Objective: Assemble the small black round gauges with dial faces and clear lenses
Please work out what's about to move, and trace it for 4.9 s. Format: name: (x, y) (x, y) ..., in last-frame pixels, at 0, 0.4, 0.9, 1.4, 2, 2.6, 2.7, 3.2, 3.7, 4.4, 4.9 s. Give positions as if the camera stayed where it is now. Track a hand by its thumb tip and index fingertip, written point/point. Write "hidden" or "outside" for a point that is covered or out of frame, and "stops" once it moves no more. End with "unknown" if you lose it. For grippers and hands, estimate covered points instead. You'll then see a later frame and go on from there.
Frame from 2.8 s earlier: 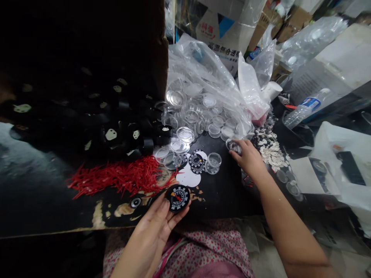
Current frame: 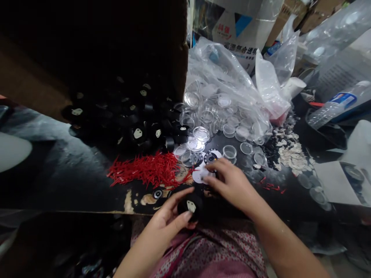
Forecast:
black round gauge case: (190, 206) (176, 195) (177, 186) (185, 192) (187, 205) (158, 181) (153, 187) (167, 194) (167, 196) (179, 193) (181, 193)
black printed dial face: (211, 160) (208, 161) (202, 177) (187, 194) (173, 187) (159, 180) (154, 186) (167, 193) (167, 196) (181, 194) (181, 193)
left hand: (193, 208)/(193, 188) (168, 187)/(179, 182) (166, 186)/(178, 179) (181, 195)/(186, 181) (185, 213)/(188, 196) (156, 182)/(157, 175) (153, 188)/(154, 179) (167, 193)/(171, 183) (166, 196)/(171, 185) (183, 198)/(181, 186) (183, 198)/(183, 181)
right hand: (202, 179)/(203, 171) (212, 165)/(206, 156) (207, 175)/(199, 169) (193, 185)/(193, 183) (195, 203)/(189, 194) (186, 182)/(190, 184) (188, 183)/(191, 185) (190, 191)/(192, 193) (194, 188)/(196, 192) (190, 196)/(191, 203) (189, 196)/(187, 195)

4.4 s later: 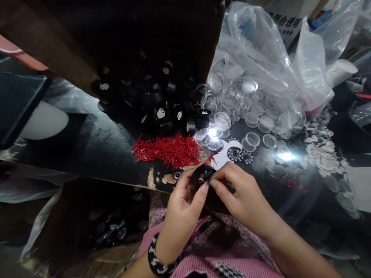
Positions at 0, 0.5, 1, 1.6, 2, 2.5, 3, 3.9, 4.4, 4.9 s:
black round gauge case: (202, 176) (203, 176) (211, 173) (212, 171) (211, 183) (128, 212) hidden hidden hidden hidden
black round gauge case: (161, 114) (161, 114) (161, 114) (161, 114) (161, 114) (161, 114) (173, 133) (199, 170) (210, 175) (207, 190)
black printed dial face: (204, 177) (203, 177) (211, 174) (213, 171) hidden hidden hidden hidden hidden hidden
black printed dial face: hidden hidden hidden hidden hidden hidden hidden (224, 166) (213, 177) (209, 192)
red gauge needle: (208, 180) (205, 178) (215, 174) (212, 171) hidden hidden hidden hidden hidden hidden
clear round lens: (253, 140) (253, 140) (253, 140) (230, 161) (211, 183) hidden hidden hidden hidden hidden
left hand: (206, 181)/(203, 170) (205, 181)/(205, 165) (207, 176)/(207, 162) (203, 169)/(212, 164) (215, 184)/(214, 168) (141, 214)/(141, 194) (170, 114)/(149, 93) (190, 164)/(202, 157) (209, 176)/(211, 163) (208, 194)/(210, 179)
right hand: (214, 181)/(214, 187) (212, 180)/(209, 179) (226, 164)/(224, 165) (240, 158)/(232, 144) (216, 164)/(214, 173) (207, 169)/(205, 176) (212, 184)/(210, 190) (231, 165)/(221, 153) (218, 170)/(218, 168) (220, 186)/(212, 179)

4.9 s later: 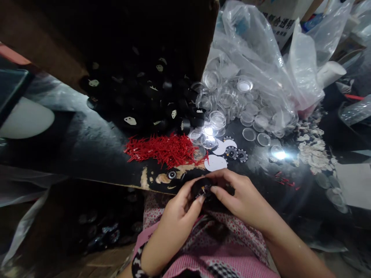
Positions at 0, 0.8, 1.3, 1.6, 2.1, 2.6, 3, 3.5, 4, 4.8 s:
black round gauge case: (202, 189) (186, 170) (195, 171) (194, 174) (194, 173) (192, 173) (188, 167) (195, 178) (158, 213) hidden
black round gauge case: (130, 122) (130, 122) (130, 122) (130, 122) (130, 122) (130, 122) (130, 122) (130, 122) (130, 122) (142, 159)
black printed dial face: (203, 192) (186, 171) (195, 172) (196, 176) (195, 175) (192, 175) (188, 167) hidden hidden hidden
red gauge needle: hidden (200, 174) (198, 175) (197, 175) (195, 176) (195, 174) (187, 167) hidden hidden hidden
clear round lens: hidden hidden hidden hidden hidden hidden (207, 139) (194, 177) hidden hidden
left hand: (203, 193)/(205, 178) (185, 172)/(189, 162) (197, 176)/(194, 162) (196, 180)/(195, 170) (194, 181)/(194, 163) (189, 175)/(190, 162) (179, 165)/(188, 159) (200, 179)/(199, 162) (153, 213)/(158, 193) (144, 156)/(145, 148)
right hand: (215, 185)/(207, 178) (205, 173)/(207, 174) (204, 175)/(203, 180) (205, 179)/(206, 187) (203, 177)/(201, 178) (201, 163)/(198, 164) (201, 139)/(199, 132) (192, 157)/(199, 167) (186, 170)/(189, 180) (214, 169)/(211, 153)

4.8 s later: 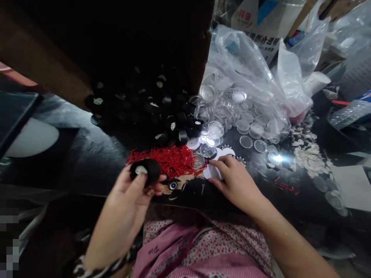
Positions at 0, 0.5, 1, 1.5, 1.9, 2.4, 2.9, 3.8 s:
black round gauge case: (145, 171) (187, 179) (195, 178) (199, 186) (190, 199) (173, 187) (175, 187) (191, 187)
black printed dial face: (212, 172) (216, 177) (204, 184) (201, 188) (191, 200) (174, 187) (175, 187) hidden
left hand: (147, 169)/(147, 161) (173, 173)/(191, 168) (187, 181)/(191, 169) (200, 192)/(200, 175) (192, 201)/(190, 187) (176, 188)/(179, 178) (175, 187)/(173, 171) (197, 191)/(196, 180)
right hand: (214, 177)/(211, 162) (215, 178)/(213, 178) (210, 176)/(208, 174) (207, 184)/(211, 180) (205, 191)/(199, 187) (197, 180)/(197, 181) (199, 185)/(202, 188) (203, 191)/(205, 201)

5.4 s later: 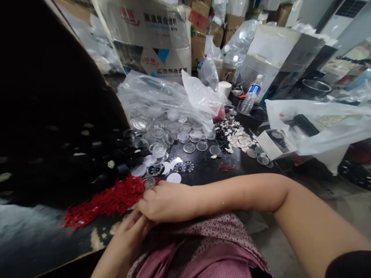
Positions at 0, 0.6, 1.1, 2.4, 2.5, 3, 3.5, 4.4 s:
black round gauge case: hidden (118, 211) (122, 212) (141, 195) (140, 195) (138, 201) (144, 197) (152, 188)
black printed dial face: hidden (119, 211) (123, 211) (142, 194) (141, 195) hidden hidden (152, 188)
red gauge needle: hidden hidden (154, 179) (142, 197) (143, 197) hidden hidden (152, 188)
right hand: (145, 213)/(149, 210) (197, 173)/(197, 176) (158, 178)/(160, 180) (147, 194)/(146, 200) (149, 194)/(149, 199) (149, 199)/(153, 204) (148, 196)/(150, 197) (164, 169)/(160, 162)

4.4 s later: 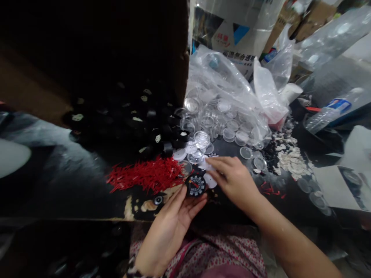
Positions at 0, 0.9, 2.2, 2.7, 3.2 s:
black round gauge case: (196, 185) (171, 218) (172, 250) hidden hidden
black round gauge case: (144, 151) (144, 151) hidden hidden (142, 187)
clear round lens: (205, 162) (172, 217) hidden hidden hidden
left hand: (187, 185)/(191, 182) (178, 221)/(179, 200) (154, 227)/(169, 235) (99, 206)/(104, 193) (126, 182)/(137, 169)
right hand: (212, 168)/(208, 157) (171, 191)/(174, 205) (163, 258)/(181, 261) (183, 213)/(189, 221) (211, 183)/(209, 171)

